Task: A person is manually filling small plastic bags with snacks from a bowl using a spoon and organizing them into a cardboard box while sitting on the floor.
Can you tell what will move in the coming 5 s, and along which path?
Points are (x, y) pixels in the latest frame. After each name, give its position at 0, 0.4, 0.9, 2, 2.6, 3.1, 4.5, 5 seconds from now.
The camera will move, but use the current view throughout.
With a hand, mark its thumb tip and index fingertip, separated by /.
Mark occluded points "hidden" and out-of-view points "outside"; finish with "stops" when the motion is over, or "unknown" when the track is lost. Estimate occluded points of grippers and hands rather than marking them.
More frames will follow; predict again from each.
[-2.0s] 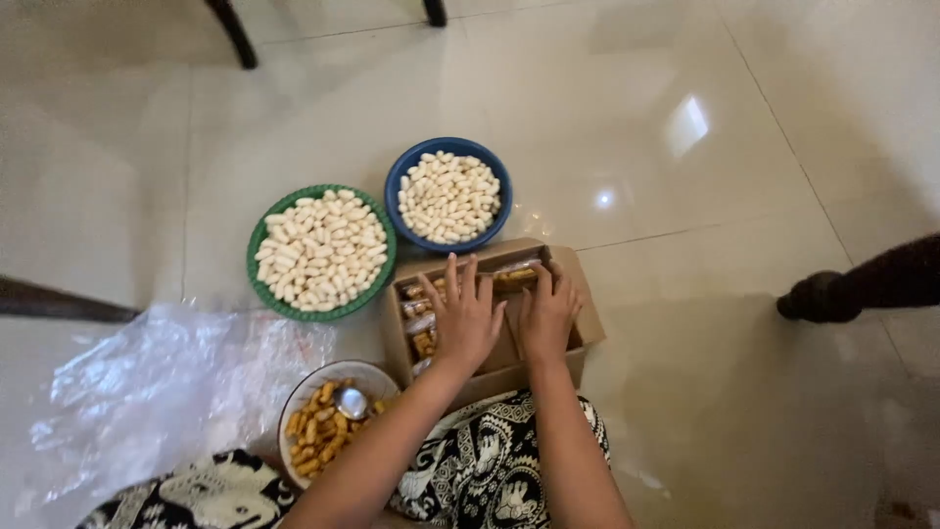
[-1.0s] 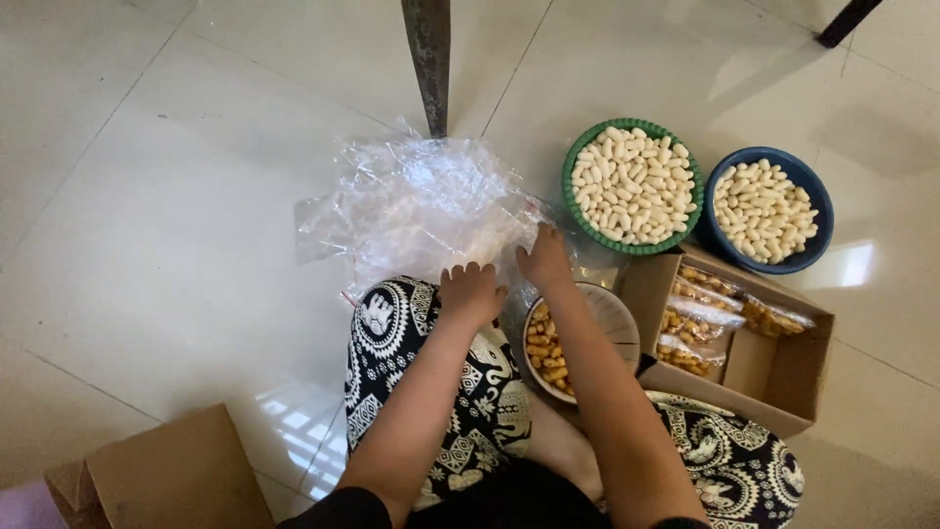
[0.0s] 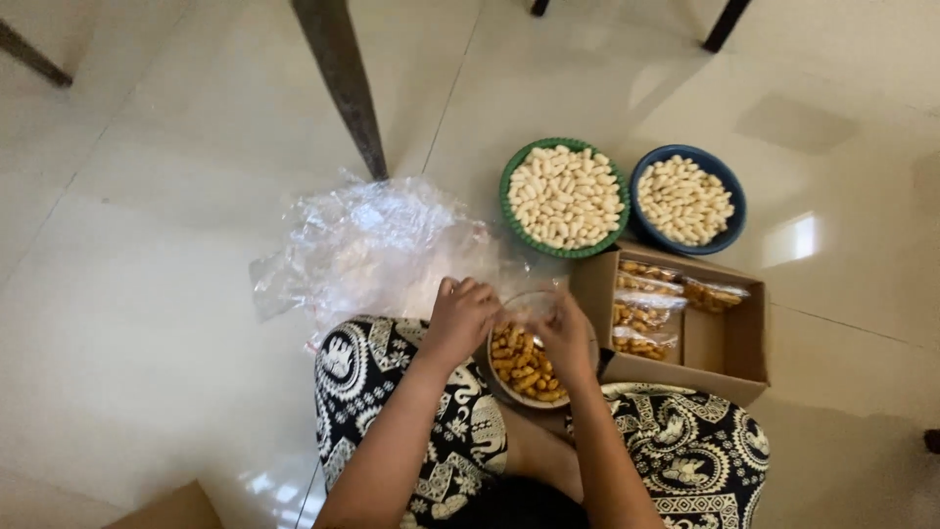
small clear plastic bag: (524, 301) (505, 341) (496, 345) (494, 359) (507, 370) (508, 381) (518, 377) (525, 392)
left hand: (494, 313)/(494, 314) (494, 359)/(495, 347) (477, 346)/(469, 351) (475, 348)/(472, 340) (493, 387)/(507, 382) (490, 395)/(508, 388) (491, 349)/(489, 344) (493, 393)/(510, 369)
right hand: (531, 321)/(551, 288) (516, 366)/(519, 359) (506, 364)/(504, 361) (518, 365)/(510, 363) (523, 346)/(517, 351) (519, 358)/(517, 365) (545, 350)/(536, 359) (551, 359)/(549, 369)

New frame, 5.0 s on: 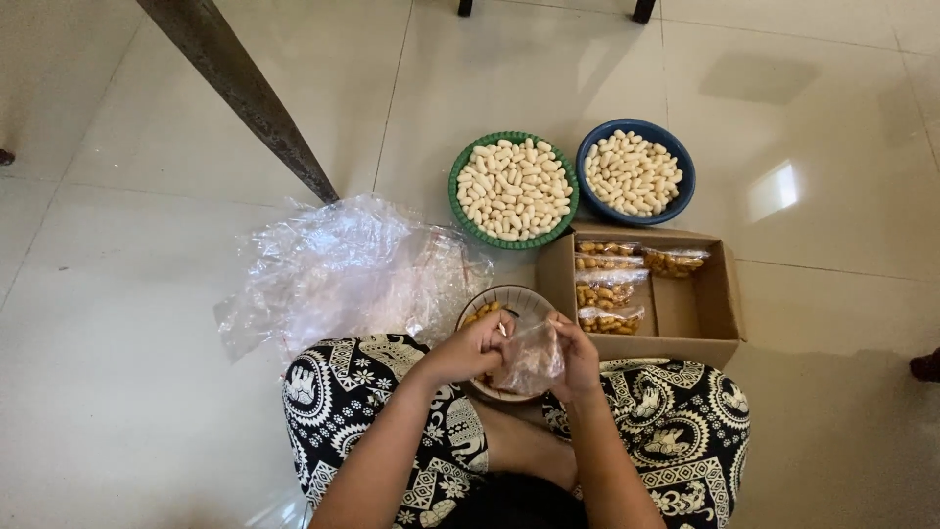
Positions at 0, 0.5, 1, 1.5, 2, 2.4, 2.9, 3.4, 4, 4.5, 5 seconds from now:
small clear plastic bag: (527, 359) (518, 358) (519, 367) (511, 381) (516, 364) (512, 371) (511, 304) (521, 298) (520, 293) (523, 293) (516, 298)
left hand: (494, 363)/(510, 337) (490, 343)/(489, 359) (495, 348)/(492, 353) (487, 372)/(495, 374) (498, 332)/(495, 347) (498, 348)/(493, 364) (484, 304)/(494, 279) (516, 331)/(471, 273) (471, 309)/(477, 307) (484, 310)/(492, 295) (480, 317)/(491, 277)
right hand: (553, 323)/(551, 333) (540, 331)/(538, 336) (531, 325)/(533, 341) (532, 327)/(529, 343) (546, 313)/(514, 321) (538, 317)/(537, 330) (560, 310)/(549, 289) (543, 318)/(555, 314) (542, 322)/(546, 320) (554, 314)/(553, 295) (533, 329)/(550, 267)

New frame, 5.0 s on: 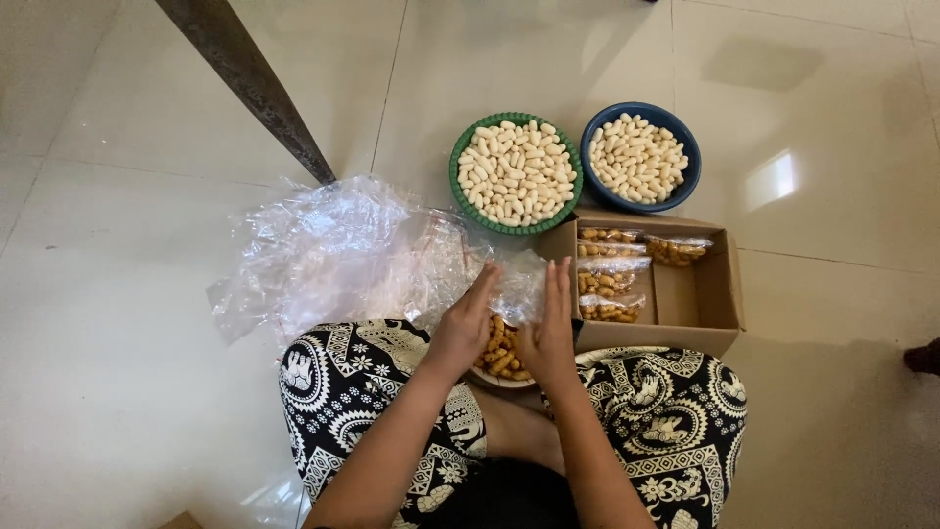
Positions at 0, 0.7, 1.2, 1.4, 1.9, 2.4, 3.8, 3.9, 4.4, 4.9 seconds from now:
left hand: (482, 306)/(494, 267) (516, 322)/(514, 301) (516, 322)/(507, 316) (519, 326)/(503, 317) (513, 325)/(507, 320) (485, 316)/(454, 312) (498, 332)/(493, 288) (494, 315)/(497, 282) (496, 325)/(486, 280) (496, 331)/(483, 282)
right hand: (534, 320)/(554, 257) (551, 294)/(569, 278) (554, 301)/(560, 302) (570, 297)/(578, 299) (564, 302)/(578, 300) (529, 318)/(540, 310) (560, 304)/(565, 299) (566, 299)/(574, 289) (539, 314)/(542, 319) (547, 311)/(550, 307)

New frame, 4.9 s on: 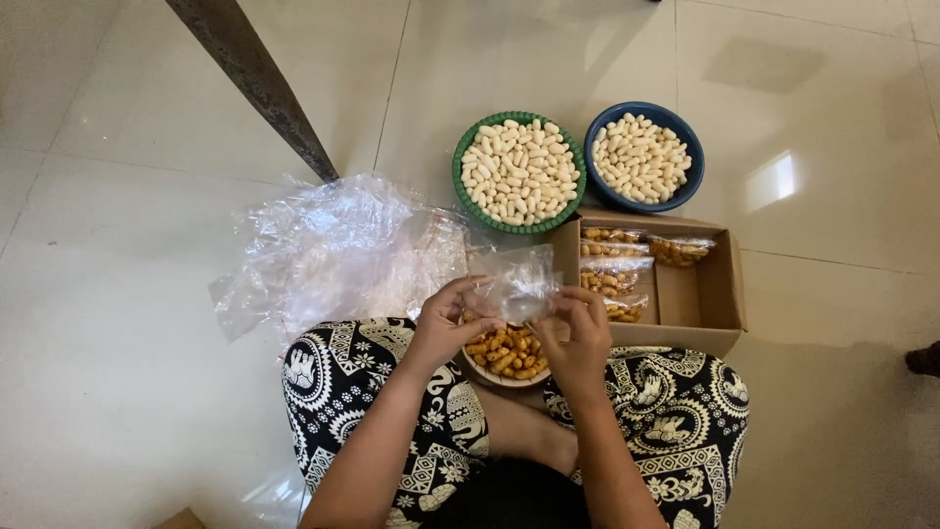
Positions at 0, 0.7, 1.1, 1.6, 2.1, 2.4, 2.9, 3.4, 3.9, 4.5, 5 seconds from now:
small clear plastic bag: (513, 284) (519, 298) (520, 316) (524, 303) (532, 311) (530, 310) (520, 296) (511, 292) (518, 331) (519, 283) (517, 278)
left hand: (497, 329)/(485, 280) (492, 326)/(486, 278) (503, 334)/(504, 307) (504, 325)/(499, 266) (497, 342)/(502, 298) (496, 350)/(501, 319) (505, 351)/(491, 297) (488, 323)/(467, 260) (479, 318)/(474, 271) (488, 297)/(489, 291) (495, 301)/(495, 283)
right hand: (548, 310)/(551, 306) (560, 328)/(548, 315) (567, 307)/(549, 313) (556, 309)/(551, 305) (579, 302)/(581, 295) (593, 301)/(588, 289) (548, 318)/(561, 292) (533, 325)/(558, 289) (566, 317)/(549, 284) (531, 323)/(564, 277) (546, 300)/(553, 284)

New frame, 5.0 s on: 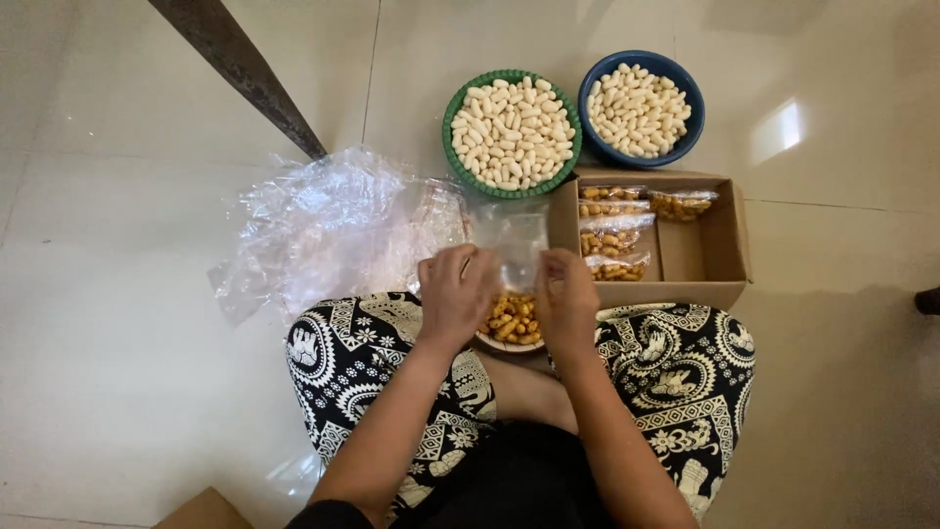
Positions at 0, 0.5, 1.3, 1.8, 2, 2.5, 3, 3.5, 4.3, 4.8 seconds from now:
small clear plastic bag: (511, 247) (508, 255) (497, 273) (496, 273) (500, 275) (482, 266) (435, 273) (440, 267) stops
metal spoon: hidden hidden hidden hidden hidden (541, 305) (545, 291) (543, 282) (554, 291) (546, 291)
left hand: (490, 273)/(489, 253) (486, 282)/(482, 251) (517, 308)/(490, 225) (521, 317)/(498, 228) (518, 311)/(505, 238) (491, 302)/(472, 229) (441, 307)/(432, 245) (449, 300)/(441, 240) stops
right hand: (542, 268)/(548, 251) (551, 266)/(546, 246) (531, 272)/(541, 278) (517, 291)/(505, 247) (518, 281)/(506, 256) (558, 265)/(557, 257) (573, 311)/(581, 302) (556, 278)/(542, 278) (601, 284)/(581, 293) (593, 279)/(572, 288)

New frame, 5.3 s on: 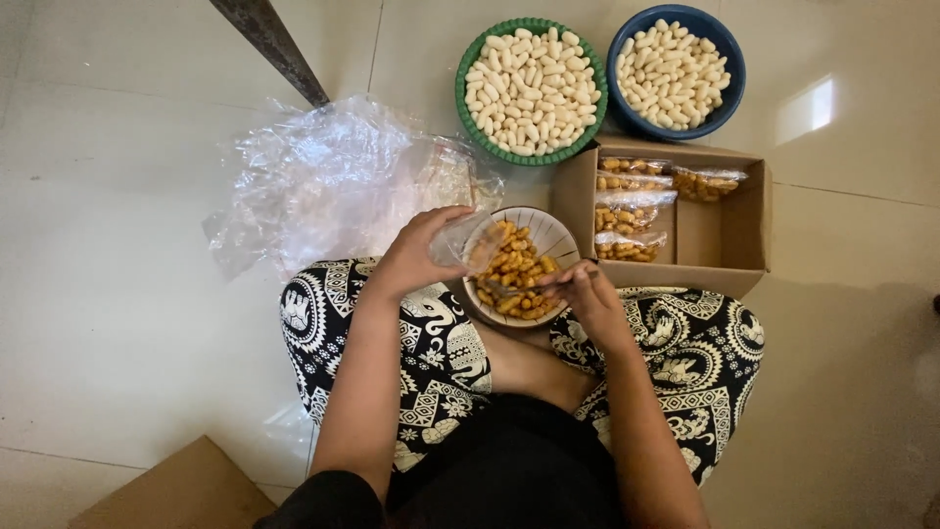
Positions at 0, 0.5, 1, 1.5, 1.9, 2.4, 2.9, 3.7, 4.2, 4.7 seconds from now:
small clear plastic bag: (466, 242) (470, 248) (471, 252) (474, 251) (479, 251) stops
metal spoon: (532, 288) (574, 269) (557, 272) (568, 266) (589, 264) (529, 260) (582, 259) (581, 271) (577, 261) (530, 254)
left hand: (464, 278)/(468, 213) (469, 283)/(477, 219) (465, 286)/(476, 224) (468, 285)/(475, 222) (478, 283)/(487, 219) (490, 286)/(497, 226) (479, 281)/(484, 229) (477, 281)/(485, 230) (494, 285)/(494, 232) (499, 274)/(501, 227)
right hand: (583, 268)/(567, 278) (609, 269)/(611, 259) (561, 275)/(558, 269) (593, 253)/(575, 258) (633, 252)/(599, 264) (544, 262)/(539, 266) (581, 267)/(589, 270) (618, 246)/(590, 264) (641, 239)/(599, 260) (549, 264)/(547, 265)

